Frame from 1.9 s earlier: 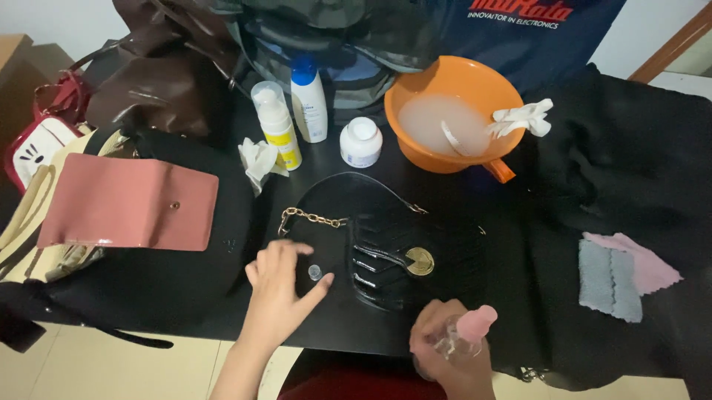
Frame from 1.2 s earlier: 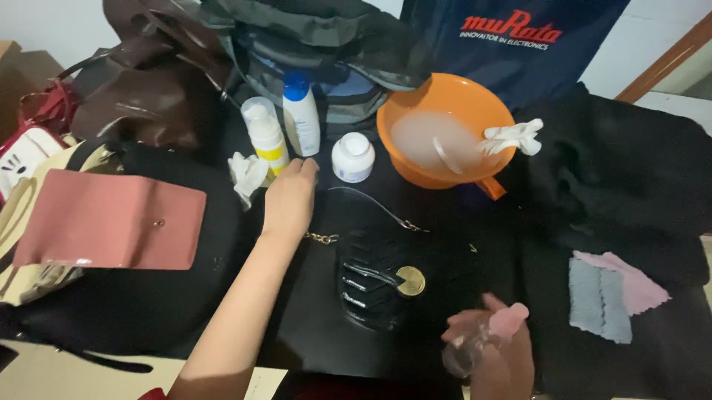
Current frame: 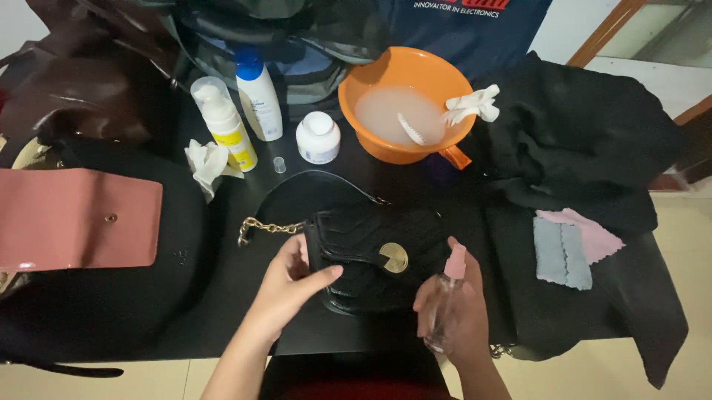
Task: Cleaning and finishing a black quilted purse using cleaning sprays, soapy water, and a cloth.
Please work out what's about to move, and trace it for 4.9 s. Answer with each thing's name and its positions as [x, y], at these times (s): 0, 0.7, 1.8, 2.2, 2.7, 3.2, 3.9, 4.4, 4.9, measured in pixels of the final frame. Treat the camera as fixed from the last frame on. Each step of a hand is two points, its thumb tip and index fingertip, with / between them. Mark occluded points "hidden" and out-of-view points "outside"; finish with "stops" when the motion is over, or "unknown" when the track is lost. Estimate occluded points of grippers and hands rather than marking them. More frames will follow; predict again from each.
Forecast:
black quilted purse: [376, 256] [323, 250] [325, 256] [329, 258] [328, 260] [330, 261] [330, 257] [327, 256] [325, 253]
clear spray bottle with pink nozzle: [446, 302] [392, 296] [412, 319] [425, 293] [409, 277] [400, 283] [351, 303] [401, 287] [415, 291]
left hand: [337, 267]/[331, 247] [285, 280]/[263, 249] [286, 285]/[263, 249] [289, 287]/[264, 249] [288, 290]/[263, 251] [290, 290]/[264, 251] [294, 293]/[266, 252] [289, 287]/[264, 249] [283, 282]/[264, 254]
right hand: [457, 278]/[448, 239] [407, 276]/[387, 228] [396, 309]/[407, 255] [399, 293]/[423, 254] [391, 282]/[405, 245] [377, 288]/[396, 246] [337, 315]/[342, 265] [384, 295]/[402, 250] [394, 305]/[409, 259]

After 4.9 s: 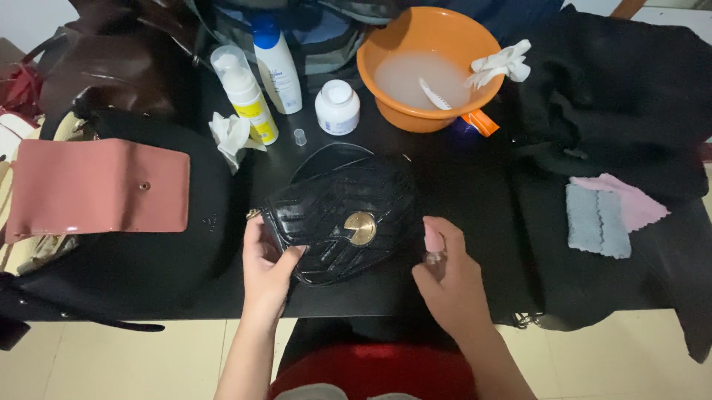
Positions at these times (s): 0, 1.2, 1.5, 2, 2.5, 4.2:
black quilted purse: [344, 218] [343, 219] [344, 218] [343, 219] [344, 220] [371, 216]
clear spray bottle with pink nozzle: [435, 254] [354, 285] [354, 284] [379, 276] [418, 244] [511, 192]
two-sided blue-grey and pink cloth: [596, 221] [596, 221] [596, 221] [596, 221] [596, 221] [412, 169]
left hand: [303, 244]/[284, 217] [303, 245]/[285, 218] [303, 245]/[286, 219] [304, 246]/[284, 217] [305, 244]/[284, 213] [384, 277]/[380, 256]
right hand: [414, 268]/[429, 222] [346, 297]/[340, 252] [351, 299]/[340, 250] [364, 286]/[367, 239] [400, 250]/[423, 206] [445, 201]/[427, 173]

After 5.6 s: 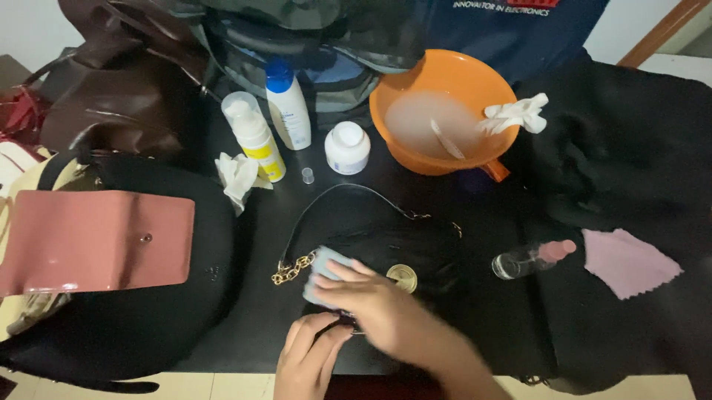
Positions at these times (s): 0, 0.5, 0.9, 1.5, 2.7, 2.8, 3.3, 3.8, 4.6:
black quilted purse: [387, 264] [392, 266] [385, 276] [391, 278] [388, 272] [388, 266] [386, 252] [386, 263] [381, 295]
two-sided blue-grey and pink cloth: [328, 276] [357, 265] [399, 265] [454, 272] [452, 269] [451, 257] [373, 291] [372, 304] [380, 226]
left hand: [343, 336]/[348, 329] [344, 339]/[348, 332] [347, 337]/[351, 332] [349, 341]/[353, 332] [375, 179]/[361, 193] [366, 170]/[359, 190] [346, 176]/[332, 178] [338, 188]/[324, 194] [328, 212]/[320, 217]
right hand: [345, 306]/[316, 290] [385, 301]/[344, 270] [392, 283]/[362, 248] [458, 299]/[444, 272] [451, 302]/[440, 261] [447, 290]/[438, 245] [398, 315]/[353, 303] [389, 350]/[347, 328] [391, 245]/[369, 233]

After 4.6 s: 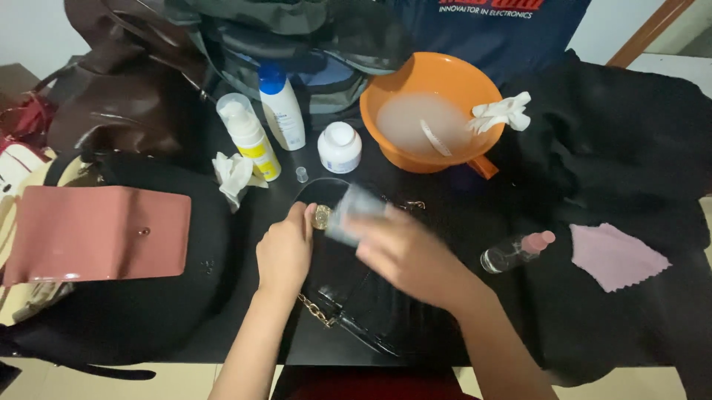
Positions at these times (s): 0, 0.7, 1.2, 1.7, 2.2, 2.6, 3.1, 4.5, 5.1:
black quilted purse: [367, 287] [376, 281] [380, 276] [375, 278] [377, 283] [367, 280] [370, 284] [371, 277] [372, 266]
two-sided blue-grey and pink cloth: [356, 214] [360, 219] [334, 241] [325, 257] [346, 218] [310, 281] [351, 219] [310, 266] [321, 295]
left hand: [314, 206]/[307, 213] [392, 259]/[394, 223] [368, 296]/[370, 244] [357, 310]/[364, 260] [379, 270]/[374, 226] [346, 360]/[348, 287] [389, 264]/[388, 229] [361, 317]/[343, 258] [302, 300]/[341, 267]
right hand: [370, 235]/[350, 224] [416, 262]/[396, 245] [418, 259]/[397, 250] [417, 260]/[395, 252] [417, 260]/[395, 253] [417, 262]/[394, 255] [416, 262]/[394, 252] [417, 263]/[396, 251] [458, 299]/[439, 282]

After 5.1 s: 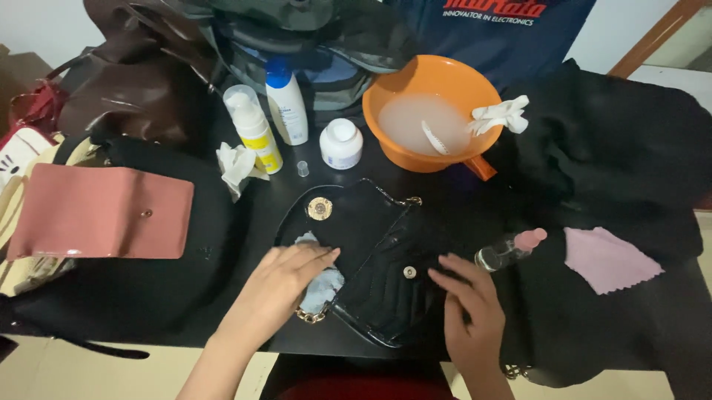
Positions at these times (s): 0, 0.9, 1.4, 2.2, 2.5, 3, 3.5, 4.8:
black quilted purse: [370, 264] [370, 264] [370, 264] [353, 258] [350, 261] [346, 256] stops
two-sided blue-grey and pink cloth: [318, 280] [402, 226] [412, 283] [292, 304] [343, 323] [308, 309] [327, 310] [320, 319]
left hand: [299, 285]/[338, 254] [419, 265]/[448, 221] [432, 338]/[460, 303] [322, 362]/[347, 281] [379, 386]/[402, 329] [274, 277]/[284, 248] [302, 303]/[302, 239] [303, 319]/[309, 310]
right hand: [451, 289]/[433, 271] [466, 300]/[466, 282] [476, 295]/[477, 270] [421, 281]/[421, 264] [394, 268]/[393, 266] [476, 290]/[466, 274] [495, 348]/[494, 310] [336, 300]/[332, 280]

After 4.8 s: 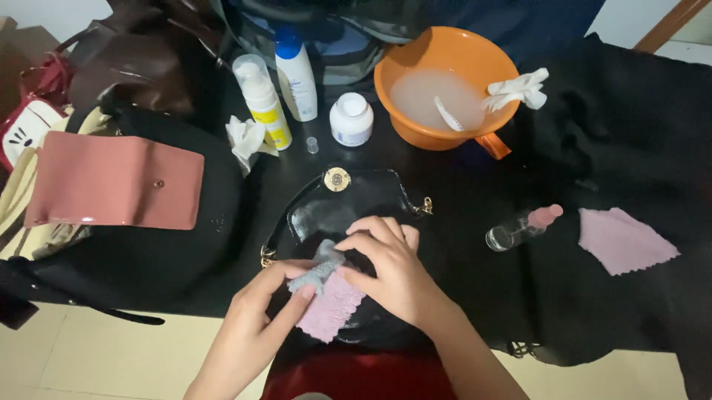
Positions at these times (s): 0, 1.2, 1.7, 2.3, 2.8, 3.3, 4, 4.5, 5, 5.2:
two-sided blue-grey and pink cloth: [327, 292] [381, 288] [383, 288] [382, 288] [377, 292] [376, 294] [379, 296] [378, 290] [374, 278] [376, 272]
left hand: [311, 291]/[316, 283] [346, 258]/[343, 252] [350, 270]/[344, 268] [358, 282]/[351, 267] [367, 284]/[374, 261] [354, 281]/[362, 261] [347, 279]/[331, 257] [358, 360]/[359, 329] [352, 319]/[349, 315] [344, 286]/[331, 293]
right hand: [343, 274]/[339, 255] [406, 246]/[399, 249] [408, 256]/[398, 253] [408, 265]/[393, 253] [393, 271]/[372, 249] [398, 271]/[380, 252] [394, 255]/[396, 248] [428, 345]/[422, 309] [432, 304]/[423, 304] [420, 276]/[419, 276]

